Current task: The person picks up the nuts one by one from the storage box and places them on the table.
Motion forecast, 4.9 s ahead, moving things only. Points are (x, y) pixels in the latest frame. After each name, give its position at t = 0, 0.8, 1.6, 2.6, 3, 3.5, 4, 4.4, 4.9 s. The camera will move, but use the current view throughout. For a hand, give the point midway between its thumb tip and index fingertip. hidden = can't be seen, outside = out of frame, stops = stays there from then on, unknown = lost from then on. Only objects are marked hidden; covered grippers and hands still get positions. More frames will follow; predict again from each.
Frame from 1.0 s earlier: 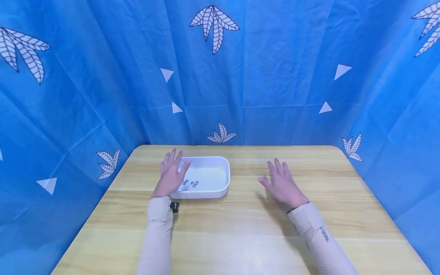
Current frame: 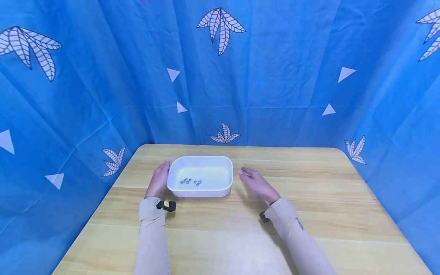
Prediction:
white plastic storage box: (200, 176) (201, 176) (213, 174) (221, 173) stops
left hand: (165, 161) (171, 164) (181, 163) (188, 163) stops
right hand: (238, 170) (229, 174) (240, 174) (247, 173) (248, 173) (248, 173) (248, 173) (248, 173) (254, 167)

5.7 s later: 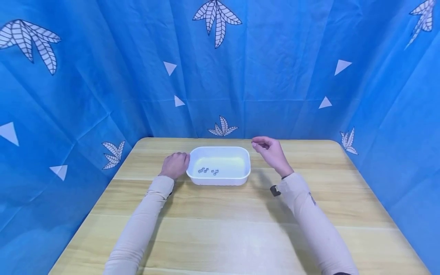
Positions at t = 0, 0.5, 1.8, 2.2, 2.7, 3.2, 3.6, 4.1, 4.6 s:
right hand: (250, 142) (238, 140) (217, 140) (210, 143) (205, 149) (204, 154) (200, 162) (199, 169) (198, 173)

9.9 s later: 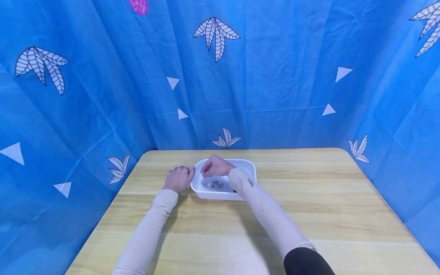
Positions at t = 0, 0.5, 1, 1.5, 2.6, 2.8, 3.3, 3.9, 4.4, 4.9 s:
small metal nut: (202, 173) (202, 170) (202, 167) (202, 164) (218, 158) (223, 157) (235, 157) (251, 162) (257, 171) (260, 178)
right hand: (199, 176) (198, 173) (198, 169) (198, 165) (214, 159) (218, 159) (230, 158) (247, 161) (253, 171) (257, 178)

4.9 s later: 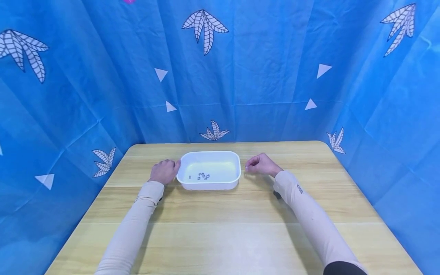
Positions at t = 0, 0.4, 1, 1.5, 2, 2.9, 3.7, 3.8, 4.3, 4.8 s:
right hand: (244, 169) (245, 173) (244, 177) (242, 178) (246, 168) (236, 154) (223, 150) (221, 150) (213, 150) (207, 153)

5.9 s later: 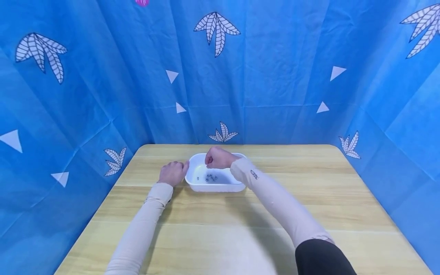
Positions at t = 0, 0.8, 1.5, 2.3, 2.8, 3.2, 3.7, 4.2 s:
right hand: (203, 166) (206, 172) (208, 177) (212, 177) (211, 178) (206, 177) (206, 175) (203, 172)

